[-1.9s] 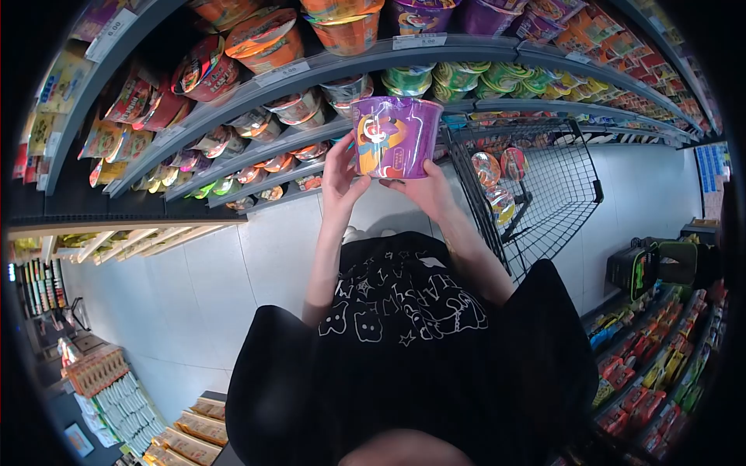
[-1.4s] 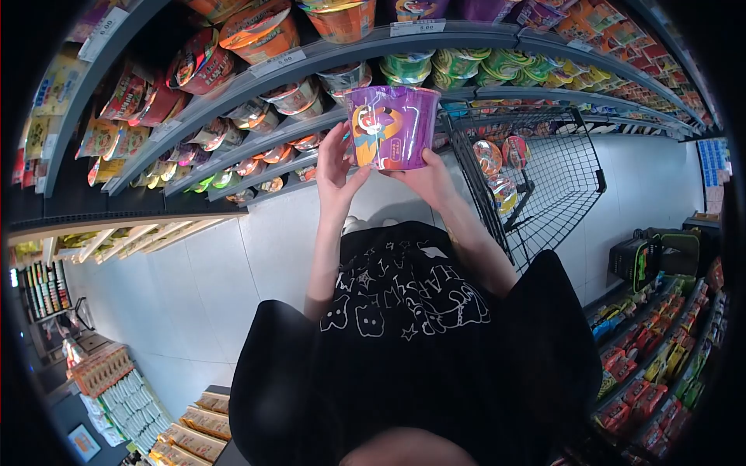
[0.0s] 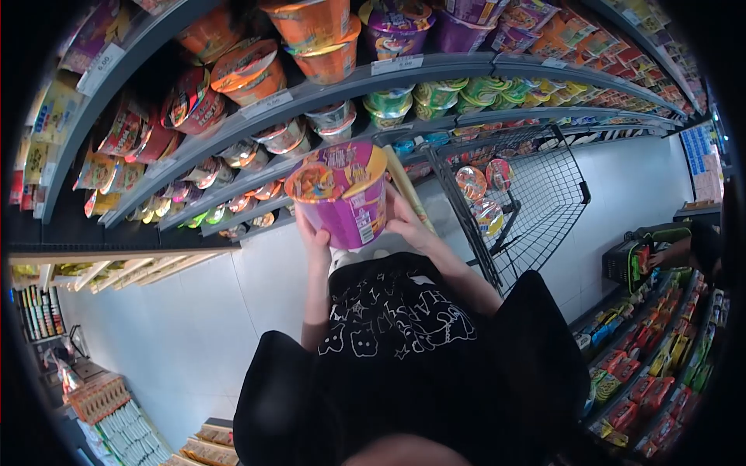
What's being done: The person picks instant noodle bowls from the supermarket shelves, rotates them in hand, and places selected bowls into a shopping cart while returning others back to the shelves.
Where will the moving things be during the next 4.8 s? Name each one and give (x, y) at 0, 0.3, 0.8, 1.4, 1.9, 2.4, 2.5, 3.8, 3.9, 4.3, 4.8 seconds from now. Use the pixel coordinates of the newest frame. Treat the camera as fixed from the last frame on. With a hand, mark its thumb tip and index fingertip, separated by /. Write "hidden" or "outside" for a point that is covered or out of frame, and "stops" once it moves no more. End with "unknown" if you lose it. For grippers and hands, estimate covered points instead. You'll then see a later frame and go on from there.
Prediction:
purple noodle bowl with yellow-rimmed lid: (344, 196) (363, 198) (429, 64) outside stops
black wire shopping cart with gold handle: (513, 204) (513, 204) (513, 204) (513, 204) (513, 204) (519, 203) (519, 205) (544, 221) (547, 220) (552, 224) (550, 227)
left hand: (322, 232)/(304, 189) (353, 236)/(316, 183) (362, 213)/(354, 185) (364, 224)/(362, 198) (376, 227)/(376, 205) (421, 244)/(393, 190) (420, 244)/(393, 189) (464, 235)/(433, 185) (464, 236)/(437, 184) (462, 237)/(445, 187) (462, 235)/(444, 189)
right hand: (385, 226)/(372, 177) (379, 239)/(382, 177) (404, 111)/(456, 69) (383, 10)/outside (362, 142)/(374, 106) (385, 179)/(378, 175) (386, 179)/(380, 176) (431, 165)/(408, 158) stops

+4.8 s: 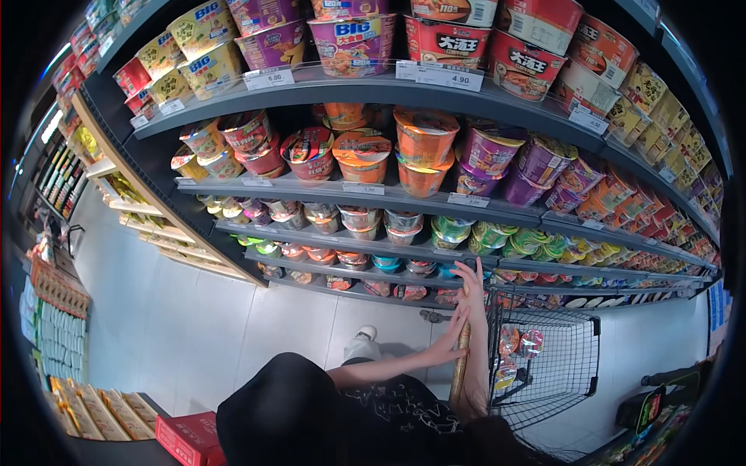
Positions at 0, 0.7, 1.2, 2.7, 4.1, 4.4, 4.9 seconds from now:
black wire shopping cart with gold handle: (540, 356) (537, 362) (537, 363) (537, 361) (548, 355) (563, 342) (578, 338)
left hand: (468, 349)/(467, 308) (467, 350)/(469, 308) (470, 353)/(472, 311) (472, 359)/(470, 315) (481, 355)/(499, 331) (495, 355)/(519, 345) (513, 363)/(521, 355)
right hand: (463, 291)/(453, 273) (467, 292)/(456, 275) (471, 295)/(460, 277) (469, 298)/(457, 281) (480, 294)/(467, 280) (493, 290)/(485, 278) (571, 210)/(594, 203)

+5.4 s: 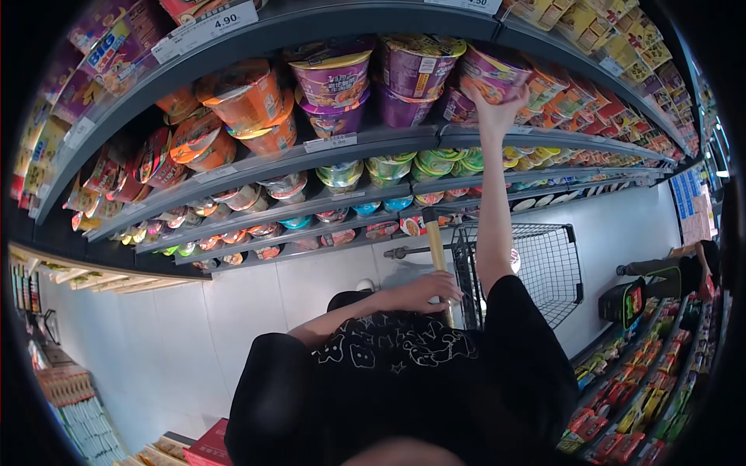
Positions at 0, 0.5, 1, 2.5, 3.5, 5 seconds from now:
purple noodle bowl with cartoon print: (494, 75) (429, 183) (386, 206) (488, 269) (508, 286) (525, 268)
black wire shopping cart with gold handle: (519, 274) (523, 270) (523, 270) (523, 270) (542, 264) (501, 278)
left hand: (448, 306)/(458, 300) (403, 218)/(383, 179) (349, 213)/(335, 193) (492, 261)/(496, 238) (477, 309)/(485, 307) (453, 312)/(453, 310)
right hand: (468, 86)/(528, 87) (468, 197)/(430, 177) (421, 203)/(404, 189) (536, 287)/(516, 276) (509, 293)/(510, 293) (438, 238)/(440, 222)

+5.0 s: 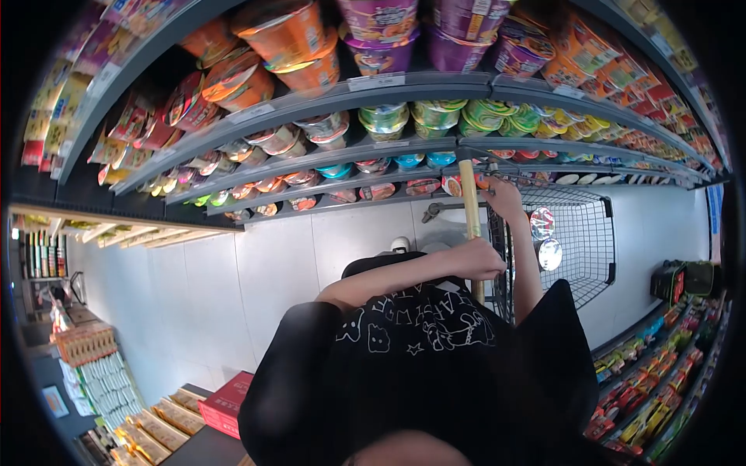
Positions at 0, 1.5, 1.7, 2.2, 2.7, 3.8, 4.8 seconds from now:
orange and green noodle bowl: (583, 49) (583, 49) (583, 49) (583, 49) (583, 49) (599, 84) (560, 155)
black wire shopping cart with gold handle: (548, 242) (590, 231) (598, 227) (615, 218) (622, 215) stops
left hand: (495, 273)/(495, 271) (540, 271)/(546, 267) (554, 270)/(558, 267) (585, 261)/(586, 258) (600, 249)/(601, 246) (620, 101)/(577, 61) (568, 162)/(541, 138)
right hand: (484, 193)/(487, 177) (533, 194)/(525, 188) (544, 195)/(536, 188) (569, 193)/(562, 184) (583, 186)/(577, 177) (605, 166)/(610, 147) (586, 184)/(589, 149)

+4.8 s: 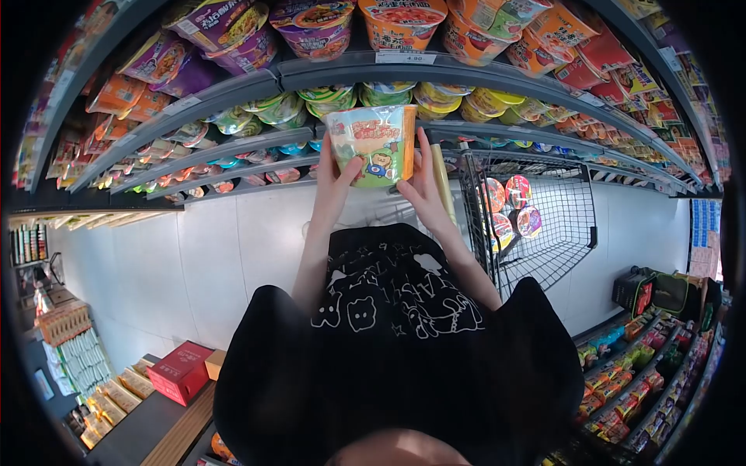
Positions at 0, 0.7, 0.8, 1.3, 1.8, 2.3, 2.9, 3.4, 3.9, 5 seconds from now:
orange and green noodle bowl: (373, 146) (383, 144) (379, 150) (366, 156) (382, 154) (366, 159) (338, 182) (336, 176) (349, 164) (300, 152)
left hand: (358, 157)/(334, 128) (332, 148)/(329, 129) (328, 144)/(333, 128) (324, 153)/(336, 131) (363, 171)/(335, 126) (363, 176)/(333, 127) (357, 194)/(322, 149) (355, 188)/(328, 148) (193, 460)/outside (87, 336)/(109, 359)
right hand: (394, 185)/(422, 133) (402, 185)/(433, 130) (403, 192)/(427, 130) (406, 180)/(411, 132) (419, 167)/(416, 140) (423, 169)/(414, 146) (394, 186)/(404, 150) (391, 186)/(405, 149) (395, 176)/(412, 143) (380, 170)/(376, 148)

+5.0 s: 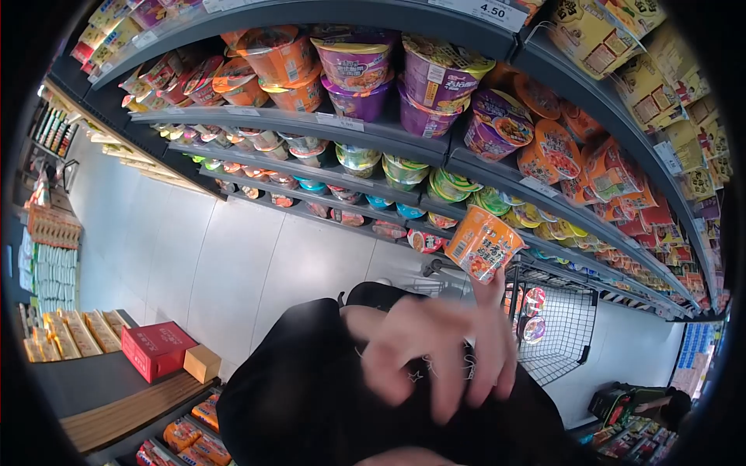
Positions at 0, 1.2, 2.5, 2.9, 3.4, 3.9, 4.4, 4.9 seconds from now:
orange and green noodle bowl: (483, 245) (532, 362) (590, 306) (663, 328) stops
black wire shopping cart with gold handle: (544, 329) (544, 329) (550, 328) (556, 332) (560, 336) (581, 343) (601, 342) (603, 338)
left hand: (376, 394)/(423, 416) (534, 378)/(555, 359) (501, 372)/(503, 369) (509, 378)/(511, 374) (536, 378)/(534, 374) (570, 374)/(569, 373) (583, 375)/(585, 371) (594, 366)/(592, 365)
right hand: (500, 269)/(491, 247) (524, 384)/(525, 376) (545, 303)/(547, 304) (516, 323)/(520, 317) (532, 362)/(534, 354) (569, 364)/(565, 365) (597, 326)/(599, 318) (601, 317)/(607, 298)

